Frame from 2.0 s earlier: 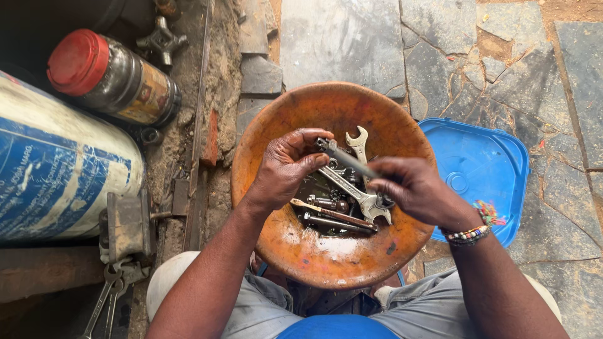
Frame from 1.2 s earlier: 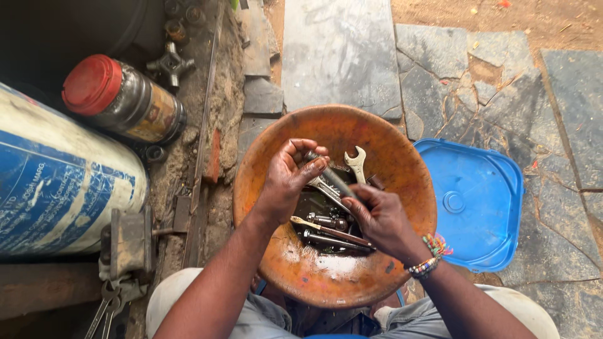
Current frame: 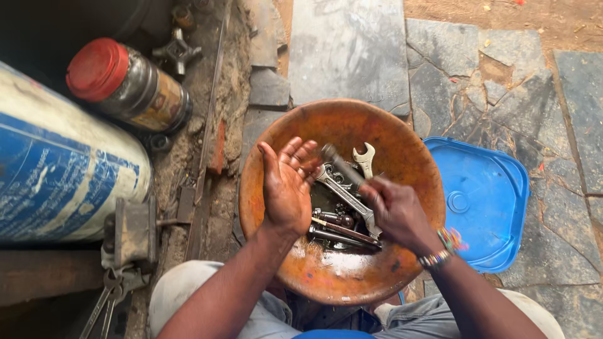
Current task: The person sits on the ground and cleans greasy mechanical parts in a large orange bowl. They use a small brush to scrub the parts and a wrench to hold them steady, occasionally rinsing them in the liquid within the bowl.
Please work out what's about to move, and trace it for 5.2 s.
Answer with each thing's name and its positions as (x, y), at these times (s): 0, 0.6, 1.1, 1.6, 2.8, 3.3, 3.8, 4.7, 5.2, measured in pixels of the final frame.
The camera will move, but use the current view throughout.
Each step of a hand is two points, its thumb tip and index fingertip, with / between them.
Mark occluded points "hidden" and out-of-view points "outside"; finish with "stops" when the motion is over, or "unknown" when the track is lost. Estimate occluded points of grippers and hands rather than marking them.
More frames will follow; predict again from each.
long steel bolt with nut: (352, 176) (358, 171) (361, 167) (352, 177) (356, 189) (358, 184) (373, 188) (377, 186) (376, 195)
left hand: (257, 145)/(299, 135) (263, 147)/(307, 141) (289, 145)/(311, 135) (323, 158)/(323, 145) (343, 169)/(340, 151) (328, 153)/(334, 152) (342, 170)/(337, 181) (338, 175)/(336, 176) (338, 194)/(334, 192)
right hand: (361, 190)/(361, 191) (367, 187)/(366, 186) (373, 184)/(371, 189) (365, 200)/(371, 191) (354, 210)/(362, 208) (364, 195)/(360, 197) (379, 199)/(380, 188) (387, 196)/(389, 183) (385, 203)/(388, 196)

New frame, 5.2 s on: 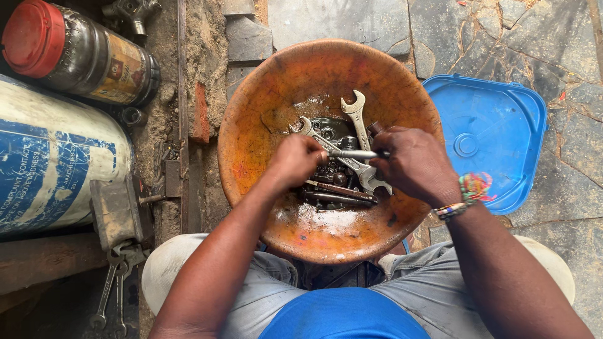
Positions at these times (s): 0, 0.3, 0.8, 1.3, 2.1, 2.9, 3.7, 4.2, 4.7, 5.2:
long steel bolt with nut: (365, 154) (367, 147) (360, 144) (358, 141) (354, 145) (355, 143) (361, 142) stops
left hand: (326, 157)/(322, 156) (323, 137)/(323, 146) (319, 126)/(321, 128) (318, 124)/(319, 127) (314, 114)/(320, 110) (312, 119)/(313, 124) (325, 142)/(327, 132) (322, 143)/(316, 135) (331, 161)/(319, 124) (329, 158)/(325, 127)
right hand: (372, 162)/(377, 155) (377, 154)/(379, 141) (366, 152)/(375, 142) (369, 152)/(375, 141) (355, 156)/(367, 145) (363, 153)/(369, 145) (368, 153)/(375, 142) stops

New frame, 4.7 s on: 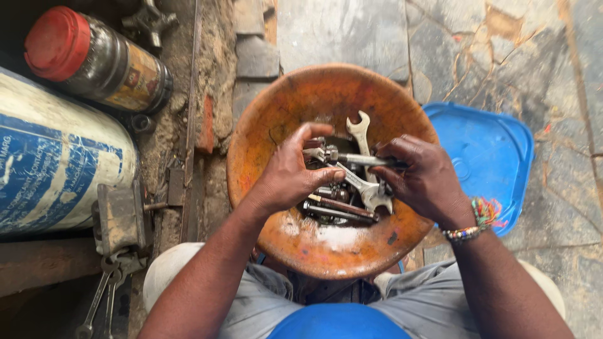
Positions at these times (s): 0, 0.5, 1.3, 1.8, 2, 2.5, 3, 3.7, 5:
left hand: (339, 175)/(329, 138) (338, 171)/(335, 142) (351, 172)/(341, 146) (344, 164)/(337, 157) (343, 166)/(330, 150) (341, 172)/(338, 144) (344, 166)/(331, 149) (341, 170)/(337, 146) (343, 171)/(337, 146)

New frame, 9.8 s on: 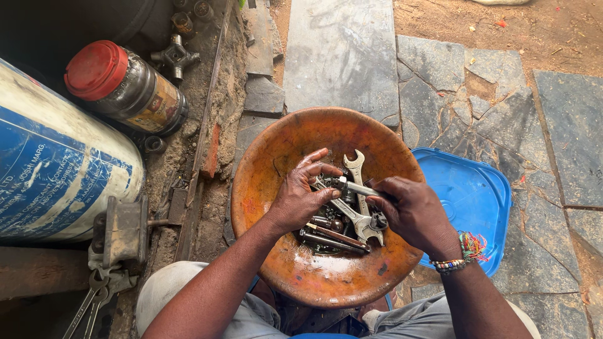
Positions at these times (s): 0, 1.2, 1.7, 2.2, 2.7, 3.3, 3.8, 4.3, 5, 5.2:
long steel bolt with nut: (369, 192) (353, 215) (369, 207) (525, 210) (447, 233) (426, 239) (426, 239) hidden hidden hidden
small brush with brown handle: (331, 234) (331, 234) (331, 234) (331, 234) (331, 234) (331, 234) (331, 234) (341, 232) (305, 211) (302, 211)
small dirty grey rag: (379, 220) (379, 220) (379, 220) (379, 220) (379, 220) (379, 220) (379, 220) (378, 217) (378, 216) (375, 205)
left hand: (339, 195)/(341, 176) (332, 177)/(340, 169) (340, 163)/(339, 161) (358, 177)/(359, 167) (344, 190)/(345, 183) (331, 191)/(332, 185) (345, 177)/(345, 174) (329, 217)/(334, 217) (320, 233)/(315, 222) (330, 237)/(329, 237)
right hand: (369, 201)/(376, 193) (360, 201)/(342, 214) (375, 229)/(378, 219) (536, 239)/(526, 234) (449, 250)/(449, 249) (448, 236)/(447, 234) (478, 212)/(477, 205) (369, 220)/(368, 203) (375, 218)/(372, 216) (375, 210)/(369, 186)

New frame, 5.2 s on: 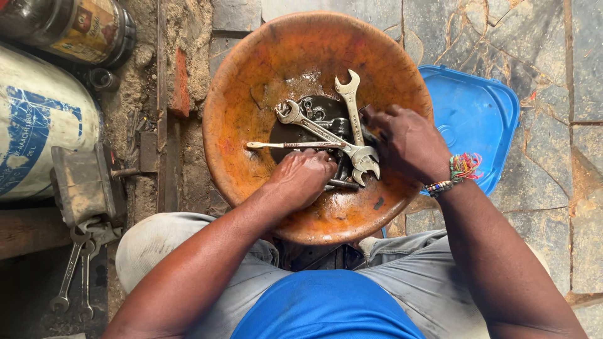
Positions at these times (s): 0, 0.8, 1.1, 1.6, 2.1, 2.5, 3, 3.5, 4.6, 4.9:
long dark greasy bolt: (326, 181) (339, 131) (336, 133) (343, 133) (345, 149) (349, 149) (349, 159) (353, 158) (352, 145) (346, 140)
small dirty grey rag: (374, 137) (344, 136) (351, 118) (366, 106) (372, 115) (370, 111) (372, 120) (376, 117) (375, 109) (386, 108)
left hand: (324, 175)/(323, 175) (336, 141)/(343, 142) (330, 130)/(341, 132) (340, 134)/(353, 133) (353, 156)/(348, 149) (352, 151)/(359, 155) (365, 157)/(359, 154) (359, 164)/(356, 162) (355, 156)/(343, 159) (351, 149)/(356, 153)
right hand: (377, 140)/(370, 113) (346, 141)/(347, 132) (343, 117)/(347, 111) (367, 100)/(366, 97) (356, 113)/(348, 111) (369, 107)/(351, 95) (357, 109)/(349, 125) (352, 105)/(355, 127) (357, 98)/(357, 115) (406, 74)/(381, 87)

